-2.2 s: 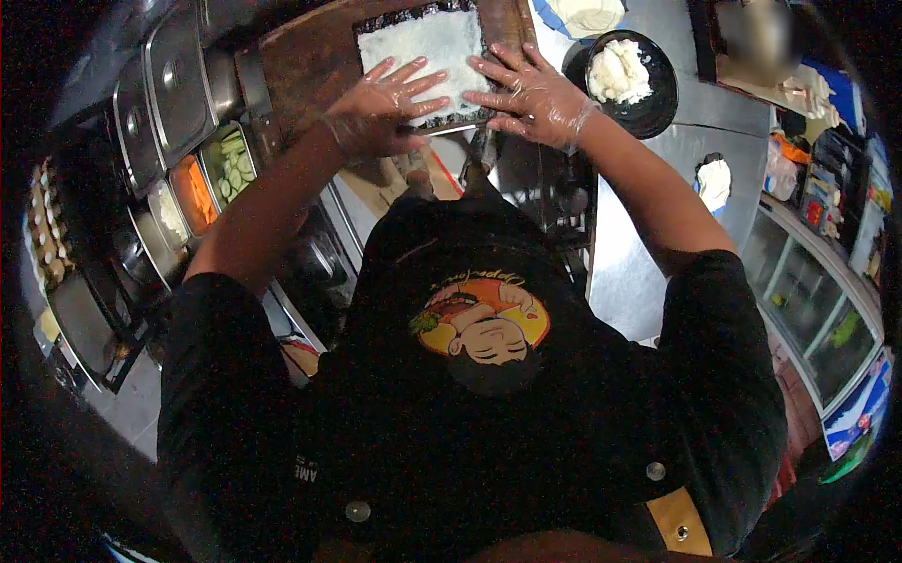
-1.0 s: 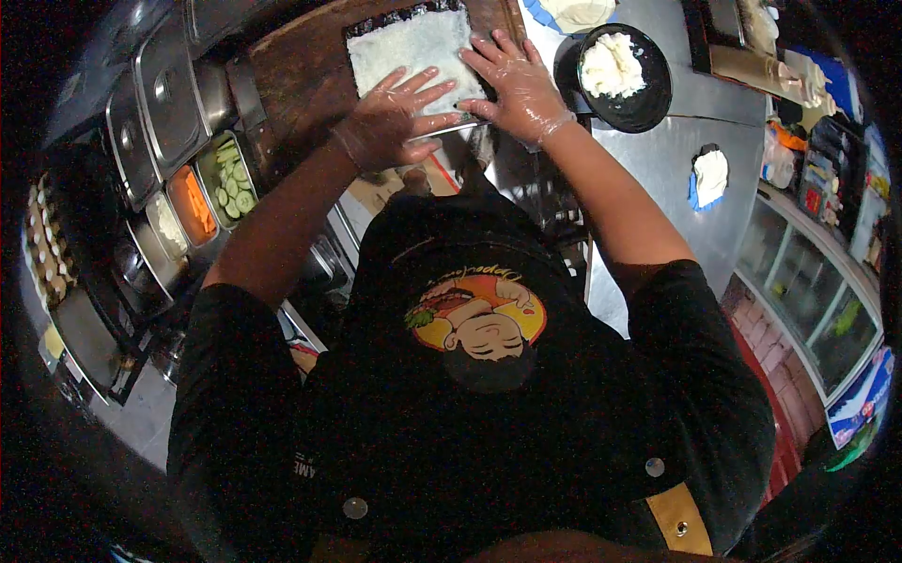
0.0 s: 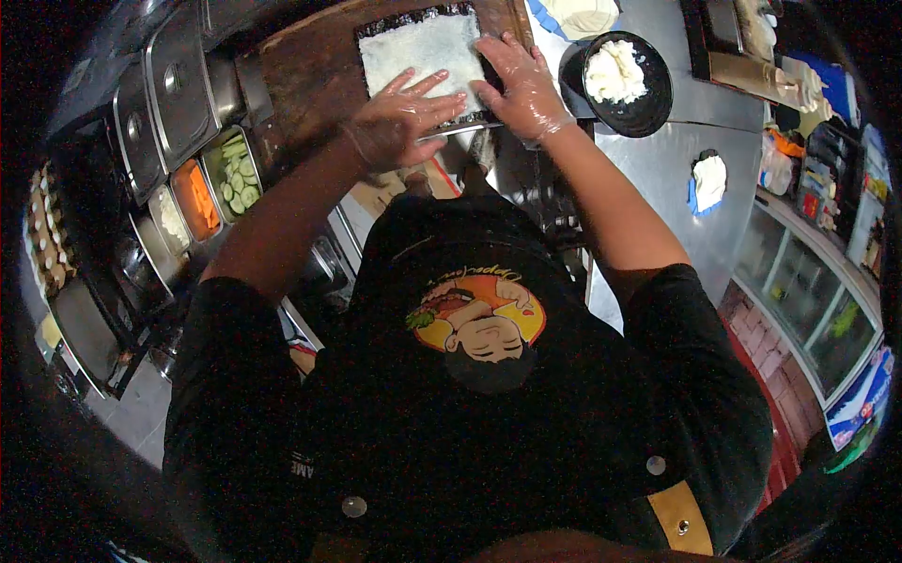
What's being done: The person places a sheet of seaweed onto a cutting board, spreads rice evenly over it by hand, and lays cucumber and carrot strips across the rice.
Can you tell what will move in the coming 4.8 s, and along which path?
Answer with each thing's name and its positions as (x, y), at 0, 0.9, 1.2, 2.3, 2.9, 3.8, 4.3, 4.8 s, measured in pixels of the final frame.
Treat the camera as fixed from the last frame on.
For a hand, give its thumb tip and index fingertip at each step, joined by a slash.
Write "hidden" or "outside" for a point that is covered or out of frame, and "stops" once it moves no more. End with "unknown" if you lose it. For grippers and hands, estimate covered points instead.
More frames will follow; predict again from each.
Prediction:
left hand: (432, 135)/(460, 96) (470, 76)/(477, 19) (493, 75)/(507, 20) (283, 232)/(277, 212) (298, 254)/(290, 232) (206, 218)/(207, 198) (171, 203)/(174, 192) (226, 149)/(232, 142)
right hand: (474, 80)/(477, 39) (472, 78)/(492, 28) (501, 64)/(517, 29) (462, 127)/(461, 64) (398, 98)/(393, 40) (504, 68)/(512, 45) (520, 159)/(538, 162) (538, 184)/(546, 188)

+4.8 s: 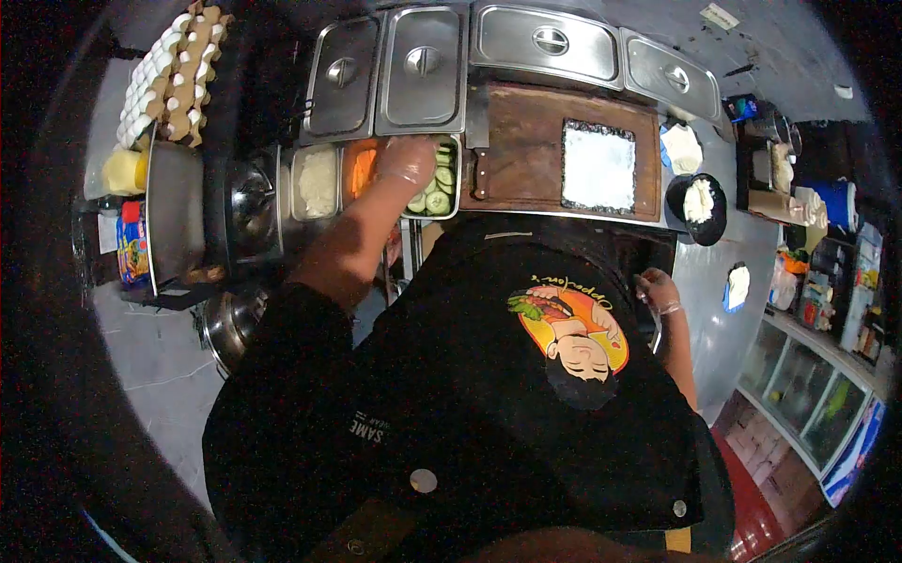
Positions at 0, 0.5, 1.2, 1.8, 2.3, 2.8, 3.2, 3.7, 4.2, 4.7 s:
pale green cucumber strip: hidden hidden hidden hidden hidden (585, 203) (629, 190) (627, 175) (623, 187) (621, 186)
left hand: (428, 150)/(428, 148) (436, 156)/(432, 157) (437, 164)/(442, 155) (438, 170)/(440, 156) (438, 140)/(439, 140) (576, 186)/(579, 182) (580, 176)/(579, 167) (570, 177)/(572, 166) (565, 176)/(568, 167) (566, 177)/(568, 172)
right hand: (635, 271)/(639, 275) (635, 290)/(637, 293) (636, 277)/(636, 277) (634, 277)/(634, 278) (623, 233)/(628, 228) (593, 188)/(582, 191) (644, 188)/(642, 188) (630, 185)/(619, 168) (643, 198)/(641, 182) (634, 188)/(632, 179)

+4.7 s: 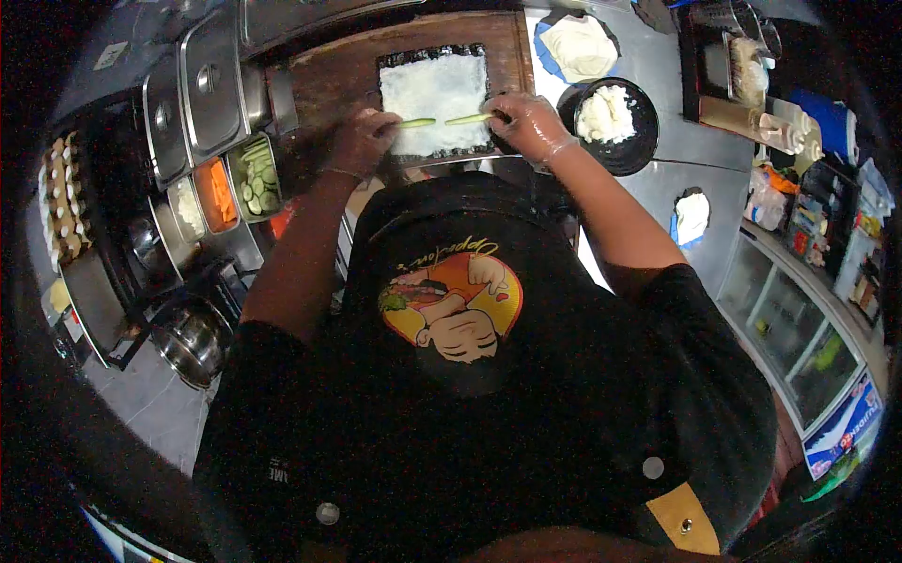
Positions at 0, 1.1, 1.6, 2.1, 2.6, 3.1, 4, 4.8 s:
left hand: (394, 127)/(397, 119) (391, 131)/(389, 118) (396, 129)/(390, 120) (394, 130)/(391, 119) (374, 152)/(368, 129) (246, 194)/(244, 190) (244, 162)/(241, 156) (243, 168)/(240, 161)
right hand: (491, 117)/(488, 104) (484, 121)/(482, 105) (484, 120)/(483, 108) (483, 119)/(482, 106) (505, 121)/(501, 101) (510, 123)/(513, 109) (489, 174)/(498, 163) (470, 177)/(483, 167)

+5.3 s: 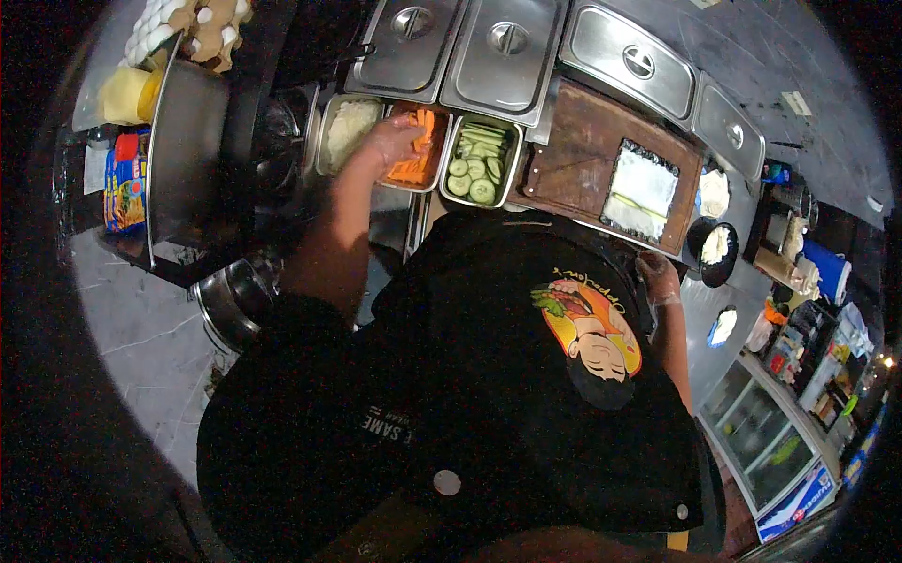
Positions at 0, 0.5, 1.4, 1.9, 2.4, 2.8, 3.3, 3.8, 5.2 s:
left hand: (426, 124)/(423, 124) (418, 125)/(414, 126) (403, 103)/(400, 117) (416, 142)/(413, 140) (420, 141)/(416, 139) (419, 128)/(409, 126) (420, 134)/(418, 133) (420, 142)/(417, 141) (629, 183)/(626, 174)
right hand: (636, 255)/(639, 252) (632, 249)/(635, 247) (633, 254)/(636, 250) (628, 252)/(633, 248) (628, 257)/(630, 252) (628, 260)/(630, 257) (627, 257)/(629, 252) (628, 260)/(629, 256) (676, 217)/(677, 210)

